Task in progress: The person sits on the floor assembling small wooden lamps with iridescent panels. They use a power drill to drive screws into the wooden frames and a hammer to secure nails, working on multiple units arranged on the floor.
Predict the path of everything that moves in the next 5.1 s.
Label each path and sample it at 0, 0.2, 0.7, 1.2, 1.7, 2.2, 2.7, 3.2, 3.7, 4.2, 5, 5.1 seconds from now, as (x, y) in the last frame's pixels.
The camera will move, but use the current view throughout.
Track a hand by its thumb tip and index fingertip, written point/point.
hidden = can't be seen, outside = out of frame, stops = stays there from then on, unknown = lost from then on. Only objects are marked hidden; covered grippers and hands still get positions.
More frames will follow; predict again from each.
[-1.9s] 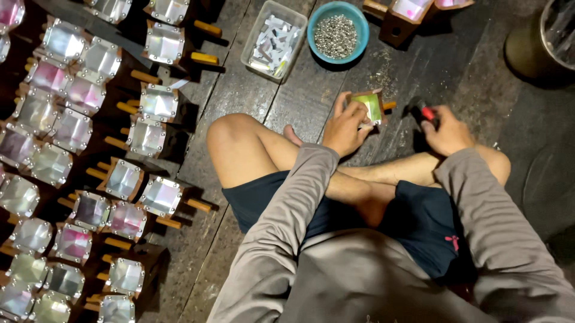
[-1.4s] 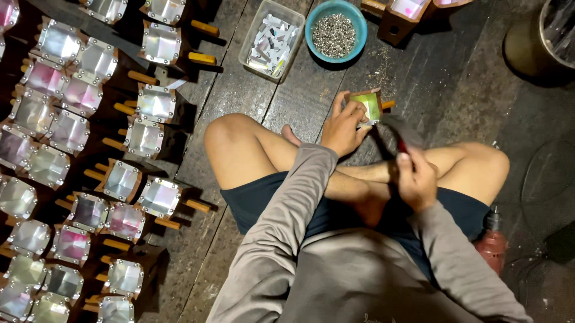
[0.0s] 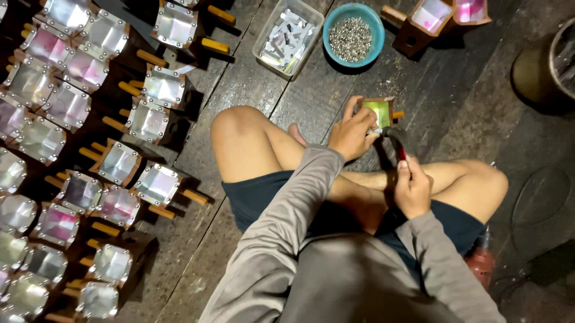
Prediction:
claw hammer with red and black handle: (402, 154) (425, 157) (405, 157) (401, 157) (437, 119) (419, 117) hidden hidden hidden (417, 126) stops
small silver nail: hidden hidden hidden hidden hidden hidden hidden hidden hidden (427, 105) (366, 135) (367, 134)
left hand: (378, 138)/(372, 131) (377, 138)/(372, 131) (376, 138)/(370, 131) (376, 137)/(370, 129) (411, 145)/(419, 141) (343, 141)/(352, 129) (323, 112)/(327, 104) (377, 142)/(377, 124) (372, 143)/(374, 130) (368, 136)/(369, 130) (365, 139)/(362, 130) (365, 139)/(362, 130)
right hand: (406, 162)/(407, 152) (421, 165)/(423, 152) (406, 162)/(407, 149) (406, 160)/(407, 147) (436, 125)/(437, 117) (416, 124)/(422, 116) (378, 54)/(376, 48) (350, 53)/(346, 50) (349, 33)/(347, 32) (430, 105)/(430, 103) (371, 135)/(372, 130) (371, 135)/(372, 130)

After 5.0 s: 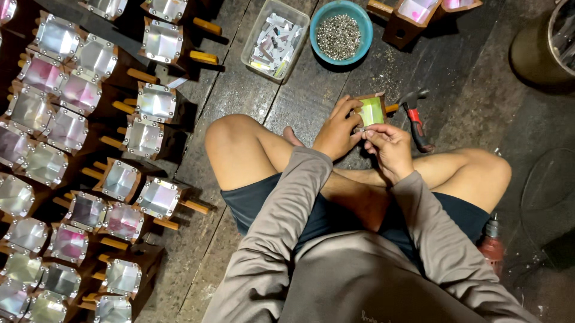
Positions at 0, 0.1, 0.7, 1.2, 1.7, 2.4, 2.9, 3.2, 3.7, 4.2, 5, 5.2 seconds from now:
claw hammer with red and black handle: (414, 118) (414, 118) (414, 118) (414, 118) (414, 118) (448, 123) (395, 155) (392, 152) (393, 155) (404, 154) (412, 155) (449, 151)
right hand: (367, 131)/(367, 126) (367, 131)/(367, 126) (365, 131)/(366, 127) (361, 131)/(366, 128) (380, 136)/(397, 137) (434, 127)/(443, 118) (392, 159)/(390, 154) (392, 159)/(393, 159) (393, 160)/(394, 151) (394, 157)/(395, 158) (403, 156)/(407, 161) (439, 157)/(444, 153)

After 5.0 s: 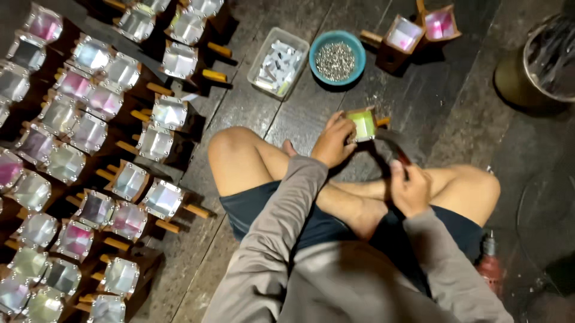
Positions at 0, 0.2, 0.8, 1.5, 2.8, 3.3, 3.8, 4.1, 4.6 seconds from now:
claw hammer with red and black handle: (402, 158) (437, 154) (417, 135) (412, 116) (412, 135) stops
small wooden lamp with green panel: (361, 125) (360, 121) (362, 125) (362, 125) (376, 114) (378, 113) (373, 119) (370, 123) (369, 122)
left hand: (355, 141)/(350, 131) (360, 144)/(353, 129) (369, 145)/(348, 115) (347, 146)/(361, 107) (296, 130)/(294, 135) (331, 106)/(334, 114) (351, 143)/(354, 140) (362, 145)/(366, 119) (363, 146)/(362, 132)
right hand: (393, 157)/(397, 163) (426, 158)/(432, 155) (418, 138)/(420, 128) (404, 111)/(416, 97) (279, 71)/(277, 68) (279, 65)/(278, 63) (297, 40)/(292, 34) (410, 97)/(406, 99) (371, 137)/(369, 140)

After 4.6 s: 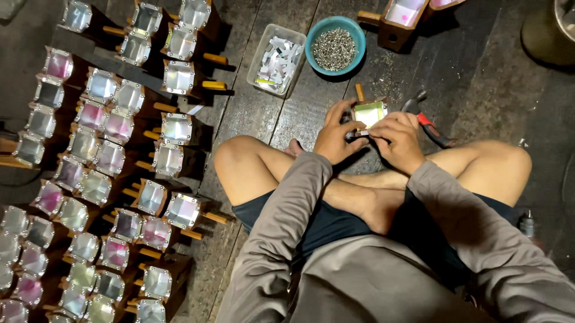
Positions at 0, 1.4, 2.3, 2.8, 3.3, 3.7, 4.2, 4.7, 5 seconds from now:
dark red power drill: (531, 244) (531, 244) (517, 269) (549, 264) (524, 157) (436, 150) (436, 147) stops
small flat metal strip: (363, 133) (369, 133) (370, 131) (373, 130) stops
right hand: (372, 132)/(370, 135) (380, 134)/(382, 130) (526, 279)/(540, 294) (548, 287)/(535, 276) (574, 253)/(504, 145) (466, 190)/(502, 147) (463, 184)/(494, 153) stops

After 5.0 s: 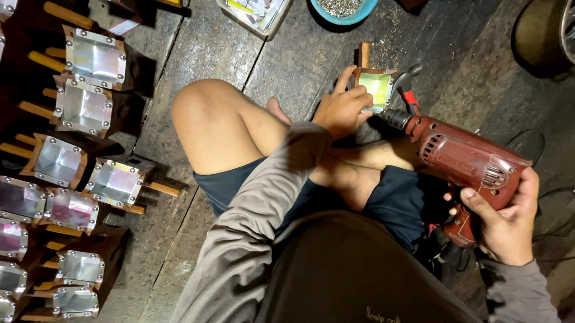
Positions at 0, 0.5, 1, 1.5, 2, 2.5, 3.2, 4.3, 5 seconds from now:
dark red power drill: (469, 160) (467, 159) (458, 153) (445, 145) (435, 142) (428, 142) (495, 173) (443, 155) (443, 157)
right hand: (465, 192)/(504, 166) (464, 190)/(505, 162) (458, 186)/(504, 144) (455, 178)/(490, 127) (452, 176)/(482, 124) (448, 174)/(471, 120) (490, 206)/(519, 171) (449, 183)/(482, 160) (449, 182)/(481, 158)

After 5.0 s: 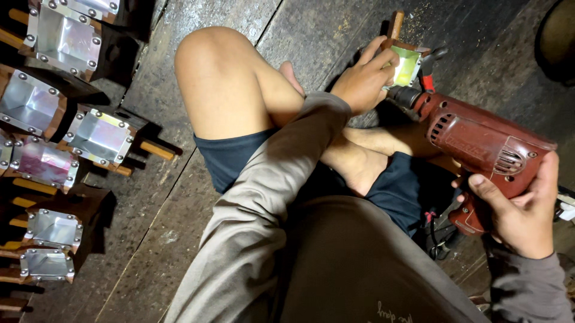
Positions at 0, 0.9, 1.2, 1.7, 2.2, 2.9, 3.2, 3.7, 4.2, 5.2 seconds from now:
small wooden lamp with green panel: (403, 65) (404, 64) (406, 63) (404, 63) (403, 63) (391, 68) (394, 71) (399, 69) (399, 80) (405, 69)
dark red power drill: (482, 146) (477, 125) (474, 123) (468, 124) (470, 130) (483, 199) (468, 191) hidden hidden hidden
left hand: (378, 88)/(387, 79) (377, 88)/(385, 80) (377, 82)/(385, 83) (376, 79)/(384, 82) (373, 86)/(391, 74) (383, 94)/(377, 85) (383, 94)/(377, 87) (388, 94)/(385, 81) (392, 95)/(390, 84) (396, 95)/(393, 79)
right hand: (475, 174)/(515, 153) (474, 169)/(523, 111) (473, 163)/(511, 118) (468, 162)/(506, 111) (476, 171)/(520, 110) (479, 217)/(469, 206) (464, 209)/(454, 197) (536, 84)/(557, 74) outside unknown

